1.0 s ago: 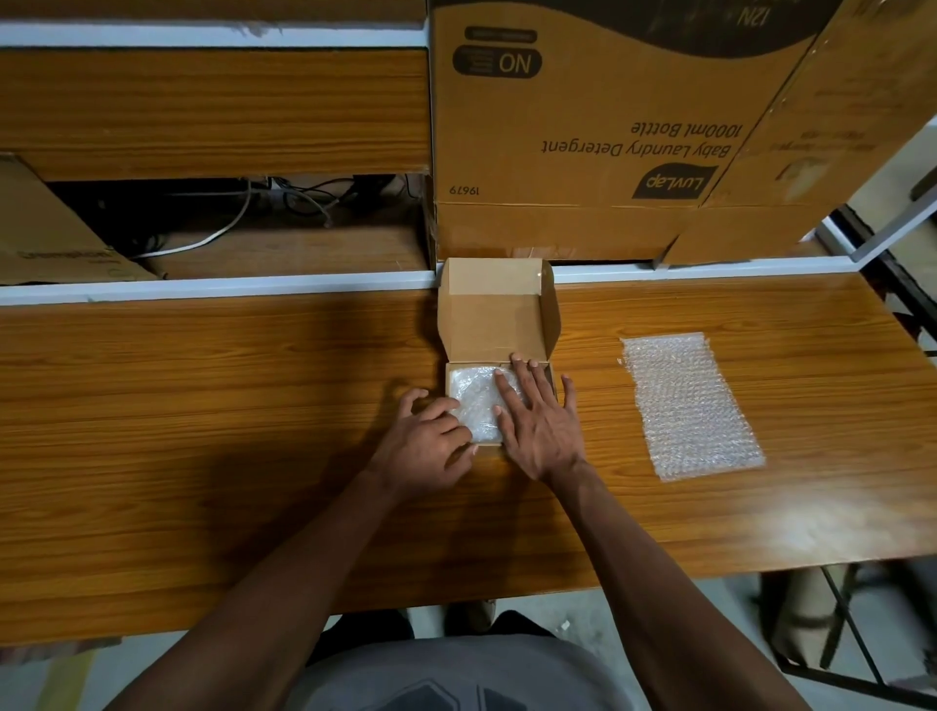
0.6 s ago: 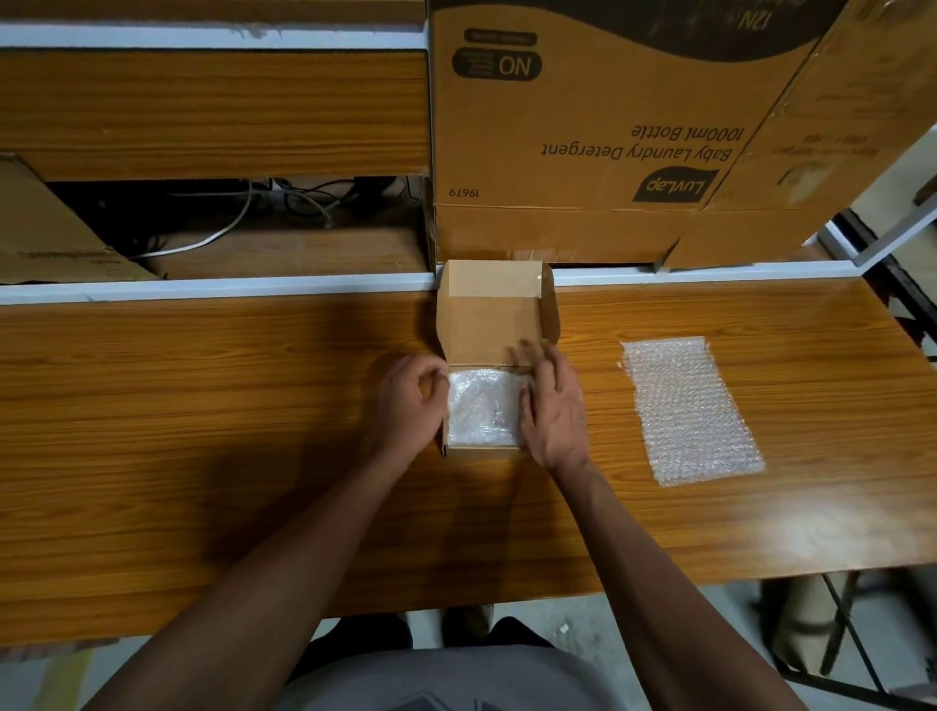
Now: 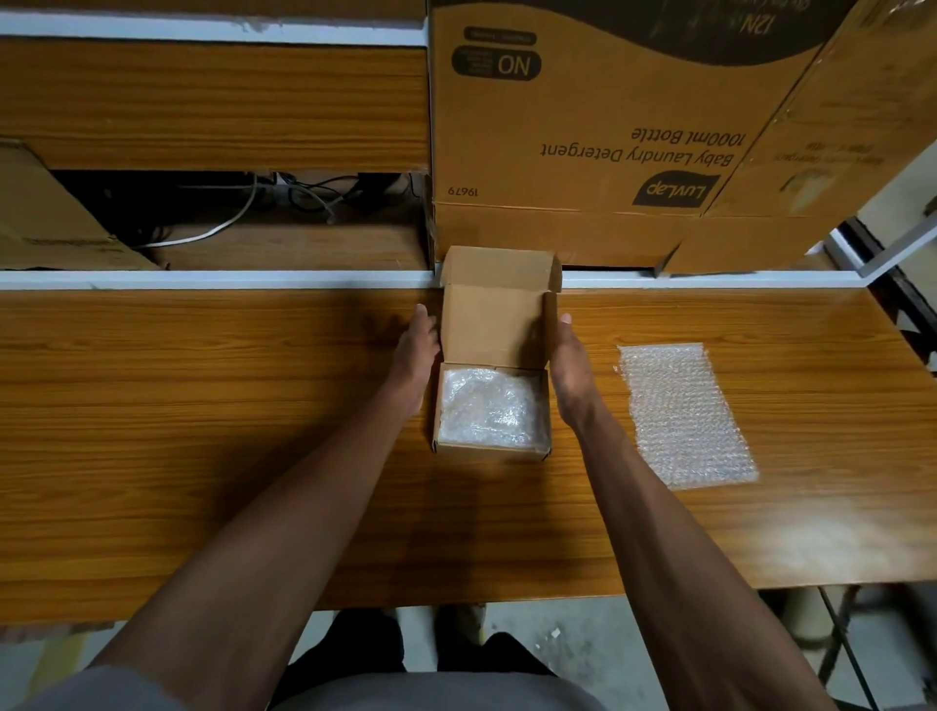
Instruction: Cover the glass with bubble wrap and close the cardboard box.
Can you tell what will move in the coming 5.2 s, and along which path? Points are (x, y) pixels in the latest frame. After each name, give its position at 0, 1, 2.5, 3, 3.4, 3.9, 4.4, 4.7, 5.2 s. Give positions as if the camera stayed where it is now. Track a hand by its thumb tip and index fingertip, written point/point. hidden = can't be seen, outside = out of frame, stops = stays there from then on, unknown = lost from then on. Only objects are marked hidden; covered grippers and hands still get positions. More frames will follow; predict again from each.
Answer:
small brown cardboard box: (495, 369) (495, 419) (495, 438) stops
left hand: (425, 309)/(434, 322) (447, 388)/(454, 383) (442, 464)/(428, 445) (439, 468)/(433, 425) (451, 462)/(434, 440) (447, 463)/(433, 444) (446, 463)/(432, 439) stops
right hand: (566, 312)/(541, 330) (547, 406)/(544, 394) (539, 477)/(557, 456) (542, 484)/(559, 434) (547, 480)/(571, 436) (559, 475)/(557, 469) (562, 478)/(557, 475) (558, 485)/(553, 474) (555, 492)/(549, 477)

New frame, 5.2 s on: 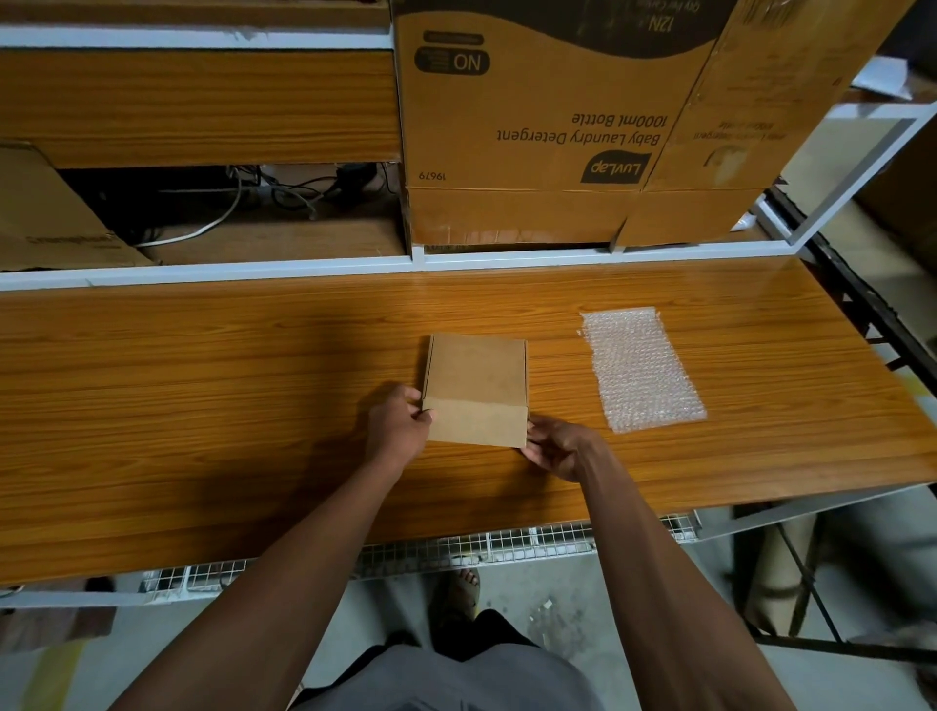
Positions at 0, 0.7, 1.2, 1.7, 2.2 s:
small brown cardboard box: (476, 388) (477, 386) (477, 382) (477, 370) (473, 344)
left hand: (429, 411)/(418, 393) (431, 411)/(420, 393) (426, 413)/(429, 369) (436, 398)/(472, 353) (439, 375)/(468, 331)
right hand: (529, 437)/(523, 424) (543, 414)/(542, 399) (518, 427)/(502, 384) (523, 412)/(499, 351) (515, 373)/(492, 328)

